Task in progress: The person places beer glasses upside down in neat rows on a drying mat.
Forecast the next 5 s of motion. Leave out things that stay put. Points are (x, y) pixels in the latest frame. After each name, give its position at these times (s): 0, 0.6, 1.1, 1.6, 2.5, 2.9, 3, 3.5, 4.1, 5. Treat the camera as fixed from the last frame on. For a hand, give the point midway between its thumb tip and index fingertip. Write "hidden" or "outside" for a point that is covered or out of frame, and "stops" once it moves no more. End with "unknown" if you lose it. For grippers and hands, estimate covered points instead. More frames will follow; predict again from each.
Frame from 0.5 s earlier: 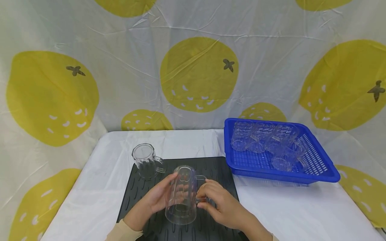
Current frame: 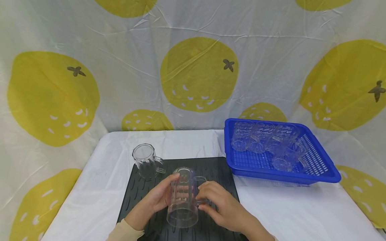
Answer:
clear beer mug with handle: (183, 197) (186, 202) (187, 203) (188, 199) (188, 196) (188, 196) (188, 195) (189, 193) (190, 188) (186, 164)
left hand: (186, 177) (187, 182) (188, 186) (190, 189) (190, 192) (191, 191) (191, 191) (191, 185) (190, 176) (184, 156)
right hand: (201, 206) (209, 195) (210, 193) (210, 191) (208, 191) (208, 190) (208, 191) (208, 189) (207, 181) (201, 162)

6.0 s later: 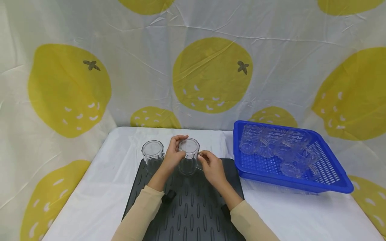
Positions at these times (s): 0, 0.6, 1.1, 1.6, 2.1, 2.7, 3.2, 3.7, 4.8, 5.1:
left hand: (188, 146) (188, 146) (188, 143) (185, 142) (192, 160) (189, 190) (168, 204) (151, 216) (147, 220) (148, 220)
right hand: (202, 156) (202, 157) (202, 156) (208, 156) (213, 161) (224, 173) (249, 176) (277, 171) (328, 168) (327, 166)

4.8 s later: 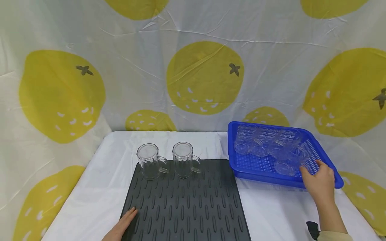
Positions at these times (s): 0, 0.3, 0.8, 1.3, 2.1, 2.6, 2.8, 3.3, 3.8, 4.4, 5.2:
clear beer mug with handle: (291, 161) (291, 161) (291, 161) (291, 161) (294, 160) (301, 159) (301, 158) (303, 153) (302, 149) (292, 150) (266, 160)
right hand: (319, 165) (318, 163) (310, 164) (307, 167) (313, 164) (322, 162) (323, 161) (325, 158) (325, 155) (315, 156) (291, 170)

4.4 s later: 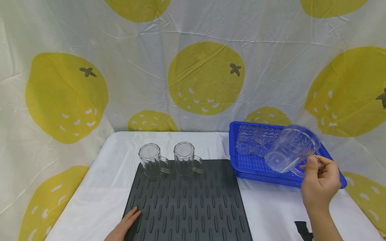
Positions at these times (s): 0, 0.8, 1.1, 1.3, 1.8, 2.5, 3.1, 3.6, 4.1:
clear beer mug with handle: (292, 149) (266, 159) (257, 165) (251, 168) (237, 175) (220, 181) (211, 183) (208, 184) (208, 185)
left hand: (146, 225) (146, 225) (146, 224) (146, 224) (146, 224) (146, 224) (149, 224) (156, 209) (184, 196)
right hand: (317, 156) (292, 169) (284, 174) (278, 176) (262, 181) (244, 184) (235, 185) (232, 186) (231, 187)

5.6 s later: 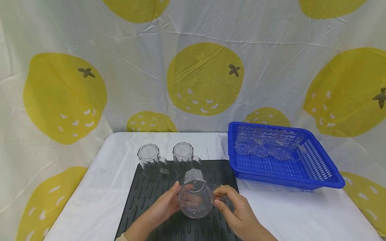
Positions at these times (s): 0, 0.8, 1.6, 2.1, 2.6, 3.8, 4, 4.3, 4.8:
clear beer mug with handle: (195, 194) (188, 201) (192, 204) (196, 206) (200, 206) (204, 203) (207, 202) (212, 195) (215, 180)
left hand: (191, 185) (190, 179) (193, 182) (198, 186) (203, 193) (209, 194) (210, 190) (212, 184) (214, 174)
right hand: (218, 199) (209, 213) (218, 203) (223, 195) (225, 196) (224, 201) (226, 198) (229, 193) (231, 183)

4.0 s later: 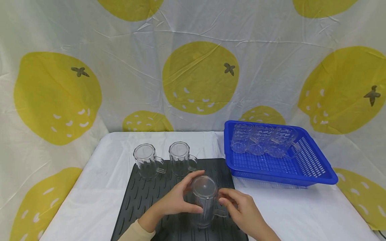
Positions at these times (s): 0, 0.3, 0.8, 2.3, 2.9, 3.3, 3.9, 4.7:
clear beer mug with handle: (204, 200) (208, 193) (212, 179) (211, 157) stops
left hand: (206, 189) (208, 183) (210, 172) (212, 138) (212, 139) (211, 138) (202, 139) (184, 181)
right hand: (223, 197) (226, 191) (227, 181) (224, 159) (224, 160) (223, 161) (228, 160) (239, 162)

